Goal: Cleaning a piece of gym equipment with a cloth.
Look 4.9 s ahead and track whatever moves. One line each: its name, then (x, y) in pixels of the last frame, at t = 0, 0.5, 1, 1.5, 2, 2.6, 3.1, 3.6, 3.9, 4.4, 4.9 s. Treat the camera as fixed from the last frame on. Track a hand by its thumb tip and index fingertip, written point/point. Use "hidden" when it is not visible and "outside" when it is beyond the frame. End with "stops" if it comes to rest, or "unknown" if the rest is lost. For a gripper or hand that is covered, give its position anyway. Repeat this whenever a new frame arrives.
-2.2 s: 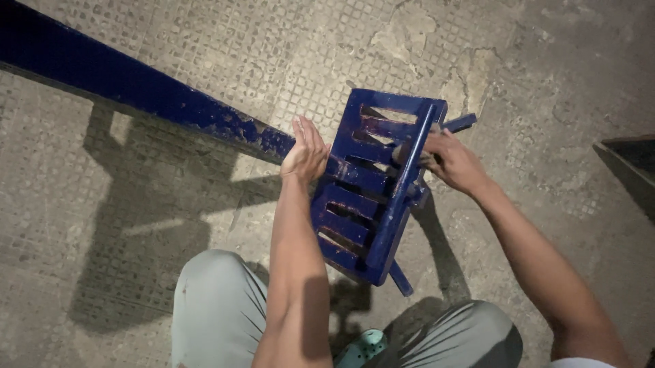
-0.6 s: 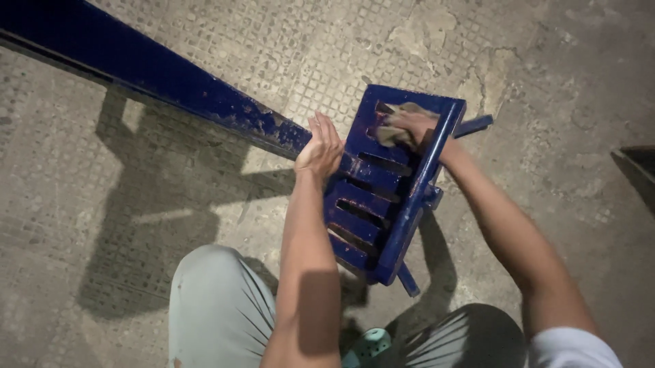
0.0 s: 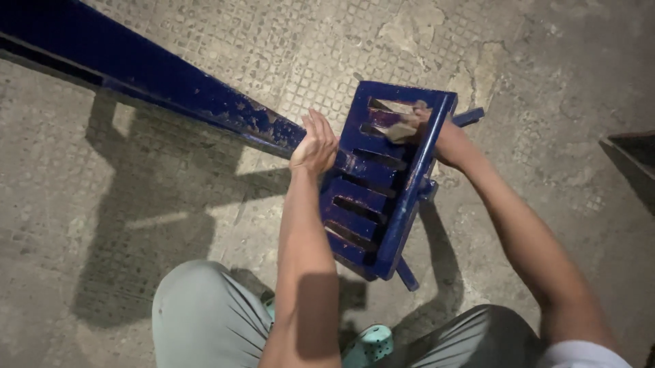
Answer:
beige cleaning cloth: (405, 125) (379, 143) (445, 94) (422, 156) (397, 210) (382, 255) (382, 277) (387, 275) (391, 274) (397, 273) (392, 257)
left hand: (337, 139)/(317, 115) (333, 140)/(317, 116) (327, 135)/(323, 108) (361, 190)/(365, 158) (392, 227)/(392, 201) (401, 232)/(397, 203) (412, 268)/(428, 258) (421, 322)/(429, 316) (377, 285)/(375, 274) (360, 284)/(358, 271) (375, 288)/(379, 273)
right hand: (420, 137)/(406, 122) (380, 157)/(369, 141) (438, 104)/(449, 97) (420, 166)/(418, 158) (393, 218)/(399, 210) (379, 256)/(384, 254) (382, 290)/(394, 284) (380, 229)/(389, 215) (378, 253)/(381, 238) (397, 284)/(399, 267) (391, 267)/(391, 254)

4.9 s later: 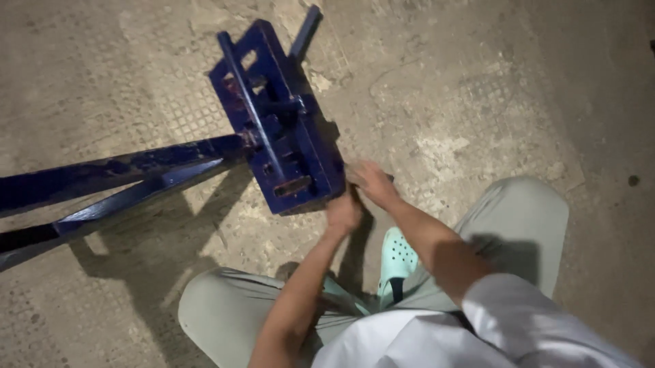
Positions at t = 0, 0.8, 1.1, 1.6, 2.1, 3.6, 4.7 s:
beige cleaning cloth: (354, 171) (259, 58) (270, 81) (265, 66) (266, 82) (287, 25) outside
left hand: (358, 204)/(353, 191) (252, 73)/(205, 74) (234, 75)/(227, 88) (225, 65)/(207, 69) (230, 79)/(207, 83) (284, 29)/(268, 13) (278, 21)/(266, 20)
right hand: (360, 178)/(352, 169) (265, 65)/(281, 49) (274, 88)/(283, 67) (270, 77)/(276, 55) (266, 92)/(272, 73) (297, 29)/(285, 17) outside

